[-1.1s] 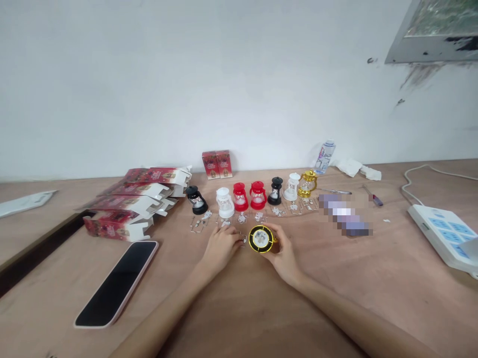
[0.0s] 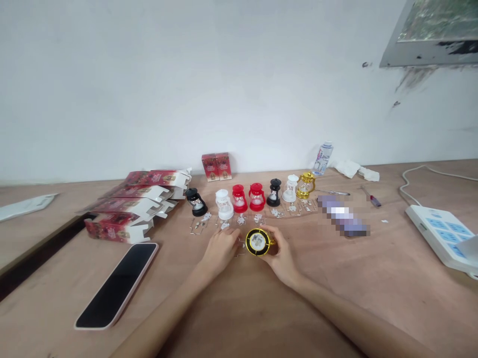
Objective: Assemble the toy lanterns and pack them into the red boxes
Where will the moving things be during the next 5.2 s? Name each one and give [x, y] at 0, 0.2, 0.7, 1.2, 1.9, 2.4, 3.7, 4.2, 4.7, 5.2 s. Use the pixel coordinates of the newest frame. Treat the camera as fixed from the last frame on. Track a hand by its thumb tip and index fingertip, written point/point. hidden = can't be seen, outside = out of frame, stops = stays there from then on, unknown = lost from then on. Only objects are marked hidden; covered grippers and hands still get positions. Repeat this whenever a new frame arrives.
small silver button battery: [241, 246] [241, 246] [241, 246] [241, 246] [252, 240] [263, 235] hidden hidden hidden hidden
left hand: [234, 241]/[238, 242] [232, 231]/[235, 233] [255, 238]/[261, 241] [238, 239]/[242, 242] [235, 235]/[237, 238] [259, 235]/[260, 236] [261, 233]/[263, 239] [265, 239]/[262, 235] [267, 249]/[265, 230] [225, 221]/[225, 220]

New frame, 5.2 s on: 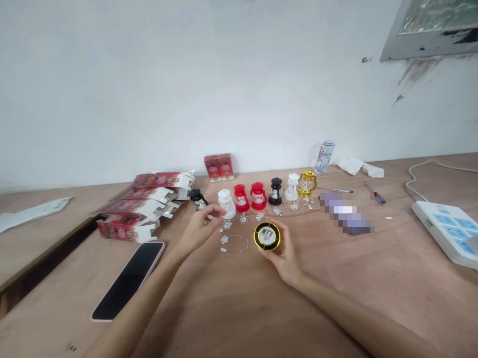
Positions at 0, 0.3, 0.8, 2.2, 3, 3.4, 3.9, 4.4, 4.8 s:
white plastic battery cover: [224, 240] [224, 240] [231, 226] [259, 236] [250, 231] [255, 234] [258, 237] [259, 235] [262, 236]
left hand: [227, 220]/[226, 218] [226, 240]/[227, 236] [230, 225]/[229, 229] [253, 241]/[256, 242] [246, 240]/[250, 240] [249, 241]/[255, 238] [248, 245]/[258, 245] [252, 242]/[257, 241] [256, 248]/[264, 243]
right hand: [259, 249]/[269, 224] [258, 247]/[268, 227] [258, 247]/[267, 229] [254, 251]/[262, 230] stops

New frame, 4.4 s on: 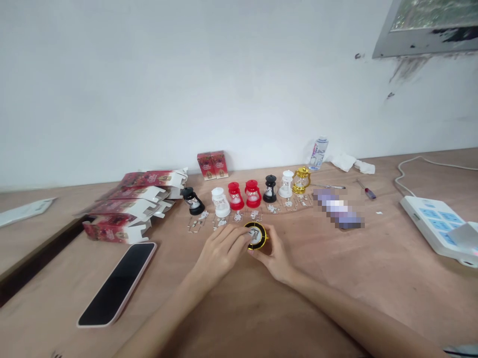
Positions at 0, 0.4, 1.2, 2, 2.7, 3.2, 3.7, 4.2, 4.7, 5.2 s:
gold toy lantern: [255, 236] [256, 236] [253, 242] [258, 230] [254, 233] [250, 238] [250, 243] stops
white plastic battery cover: [253, 234] [255, 235] [253, 241] [259, 228] [254, 232] [250, 237] [249, 243] stops
tiny white plastic switch piece: hidden hidden hidden hidden hidden [224, 235] [244, 242] [245, 240] hidden hidden
left hand: [246, 240]/[251, 240] [250, 246]/[258, 241] [255, 243]/[251, 227] [217, 247]/[220, 246] [211, 250]/[210, 255] [223, 237]/[223, 236] [240, 240]/[248, 244] [241, 240]/[249, 239] [238, 241]/[252, 241] [243, 236]/[247, 240]

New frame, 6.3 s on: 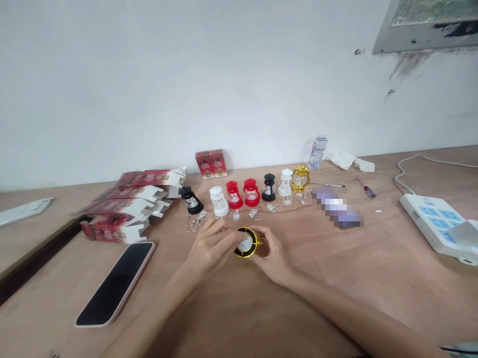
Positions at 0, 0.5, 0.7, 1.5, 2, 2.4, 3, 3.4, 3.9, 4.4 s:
gold toy lantern: [246, 243] [245, 243] [246, 242] [244, 248] [258, 236] [254, 240] stops
white plastic battery cover: [245, 244] [245, 243] [246, 242] [242, 251] [259, 235] [254, 241] stops
tiny white plastic switch piece: hidden [242, 239] [243, 238] hidden hidden hidden [236, 231] [248, 235] hidden hidden
left hand: [238, 236]/[245, 238] [238, 234]/[241, 236] [240, 234]/[240, 235] [246, 242]/[243, 224] [241, 224]/[241, 218] [256, 256]/[257, 237] [235, 232]/[238, 235] [240, 242]/[245, 240] stops
right hand: [246, 253]/[250, 230] [245, 254]/[251, 230] [245, 253]/[250, 230] [245, 255]/[249, 232] [248, 249]/[259, 220] [248, 252]/[254, 226] [249, 250]/[251, 226] stops

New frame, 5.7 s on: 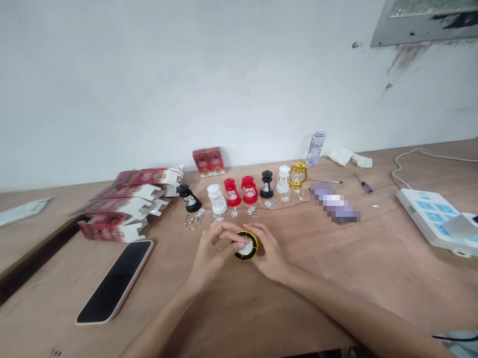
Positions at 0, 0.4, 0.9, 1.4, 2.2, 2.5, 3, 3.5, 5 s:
gold toy lantern: [246, 245] [245, 241] [244, 241] [244, 241] [261, 231] [260, 224] [261, 224] [261, 225] [263, 221]
white plastic battery cover: [246, 246] [245, 242] [244, 242] [244, 243] [264, 230] hidden hidden hidden hidden
thin wire lantern handle: [230, 239] [230, 239] [230, 239] [230, 239] [230, 239] [231, 240] [233, 240] [235, 241] [228, 227]
left hand: [245, 241]/[240, 234] [245, 238]/[237, 228] [247, 234]/[238, 226] [246, 234]/[245, 236] [232, 221]/[230, 213] [237, 233]/[231, 235] [229, 237]/[234, 240] [244, 252]/[238, 241] [225, 232]/[224, 235]
right hand: [246, 250]/[244, 227] [245, 251]/[248, 222] [244, 250]/[246, 223] [243, 250]/[246, 224] [249, 241]/[258, 221] [259, 227]/[273, 211] [276, 215]/[272, 214] stops

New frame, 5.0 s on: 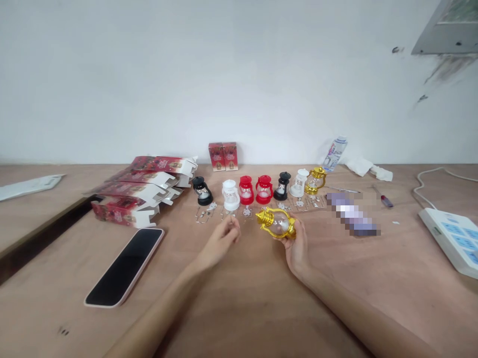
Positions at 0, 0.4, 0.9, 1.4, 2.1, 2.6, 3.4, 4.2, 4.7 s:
gold toy lantern: [277, 223] [268, 227] [266, 231] [265, 233] [264, 233] [265, 232] [265, 235] [263, 226] [274, 225]
thin wire lantern handle: [243, 225] [241, 230] [242, 230] [242, 230] [244, 231] [244, 232] [243, 235] [261, 231] hidden
left hand: [239, 230]/[238, 232] [237, 217]/[233, 228] [238, 220]/[236, 229] [239, 220]/[236, 230] [240, 221]/[237, 229] [240, 220]/[237, 229] [243, 223]/[237, 232] [262, 251]/[269, 246] [151, 194]/[161, 176]
right hand: [296, 220]/[290, 217] [287, 221]/[280, 219] [285, 222]/[276, 226] [283, 223]/[275, 226] [283, 223]/[275, 227] [284, 222]/[275, 227] [286, 225]/[276, 228] [259, 245]/[268, 226] [270, 238]/[278, 221]

